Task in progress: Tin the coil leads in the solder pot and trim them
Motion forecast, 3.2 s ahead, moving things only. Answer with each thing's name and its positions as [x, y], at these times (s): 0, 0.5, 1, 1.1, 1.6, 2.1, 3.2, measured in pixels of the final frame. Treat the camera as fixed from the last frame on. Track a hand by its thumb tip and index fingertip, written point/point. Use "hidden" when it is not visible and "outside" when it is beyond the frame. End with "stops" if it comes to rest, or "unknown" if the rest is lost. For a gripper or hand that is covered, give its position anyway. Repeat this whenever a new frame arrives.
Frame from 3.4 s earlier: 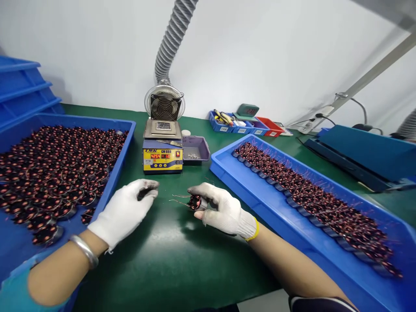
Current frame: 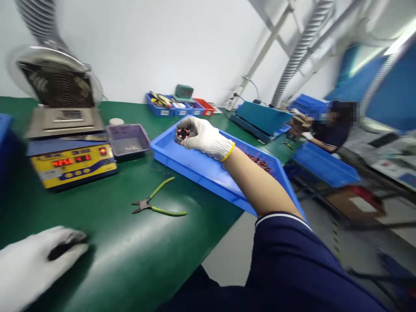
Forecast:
copper-wound coil with wire leads: [183, 134] [220, 157] hidden hidden hidden hidden hidden
copper-wound coil with wire leads: hidden hidden outside outside hidden [91, 210] [90, 236]
right hand: [184, 141]/[179, 126] [218, 161]/[224, 161] [124, 204]/[107, 179] [57, 261]/[3, 247] outside [81, 227]/[82, 202] [82, 264]/[71, 238]

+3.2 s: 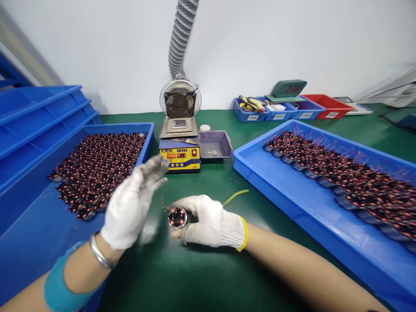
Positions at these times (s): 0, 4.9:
left hand: [141, 166]/[160, 159] [94, 222]/[86, 210]

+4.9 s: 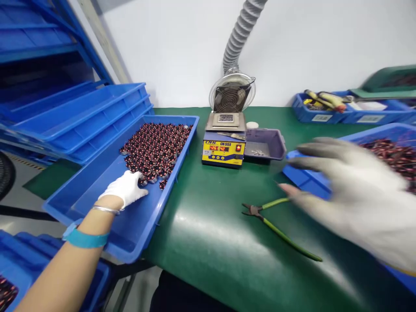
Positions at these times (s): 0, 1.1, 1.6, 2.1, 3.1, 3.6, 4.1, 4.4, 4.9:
copper-wound coil with wire leads: [142, 181] [228, 191] [232, 187] [237, 187] [236, 190] [233, 191] [221, 206] [227, 201] [235, 184]
left hand: [148, 188]/[143, 178] [216, 196]/[227, 158] [221, 210]/[216, 204] [205, 162]/[203, 173] [223, 193]/[216, 195] [220, 182]/[218, 165] [222, 179]/[237, 179] [212, 177]/[228, 169] [189, 150]/[203, 153]

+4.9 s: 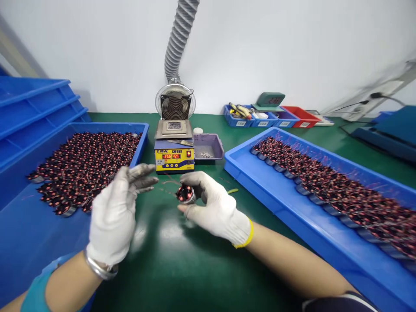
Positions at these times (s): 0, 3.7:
copper-wound coil with wire leads: [186, 194] [185, 104]
left hand: [129, 170]/[148, 168] [187, 221]/[187, 220]
right hand: [183, 202]/[181, 178] [185, 105]/[191, 111]

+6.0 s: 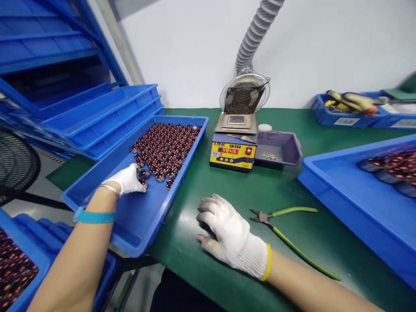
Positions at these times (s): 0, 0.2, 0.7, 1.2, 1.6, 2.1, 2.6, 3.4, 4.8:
copper-wound coil with wire leads: [142, 177] [146, 172] [221, 199] [236, 180] [236, 182] [233, 190] [225, 196] [225, 196] hidden
left hand: [148, 186]/[143, 170] [152, 185]/[146, 165] [223, 183]/[208, 161] [243, 177]/[235, 173] [245, 184]/[232, 164] [238, 179]/[240, 162] [220, 151]/[232, 153] [199, 136]/[197, 137] [228, 189]/[225, 191]
right hand: [200, 236]/[199, 222] [203, 240]/[203, 228] [203, 222]/[220, 180] [229, 190]/[231, 169] [233, 191]/[234, 172] [226, 199]/[227, 179] [219, 209]/[218, 187] [221, 205]/[222, 182] unknown

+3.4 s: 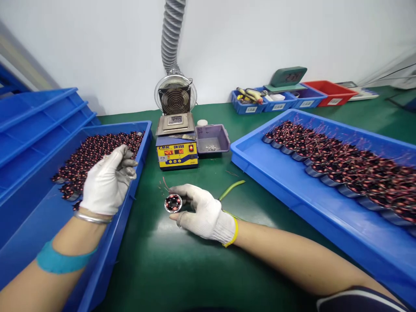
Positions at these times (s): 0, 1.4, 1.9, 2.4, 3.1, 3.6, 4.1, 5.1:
copper-wound coil with wire leads: [173, 204] hidden [172, 97] [177, 95] [332, 129] hidden hidden hidden
copper-wound coil with wire leads: [81, 206] [81, 206] [81, 206] [81, 206] [81, 206] [81, 206] [78, 207] [174, 182]
left hand: [127, 149]/[126, 149] [178, 193]/[178, 194] [179, 193]/[178, 196] [178, 193]/[178, 196] [180, 196]/[178, 194] [59, 156]/[57, 152] [80, 216]/[85, 200] [181, 184]/[169, 173]

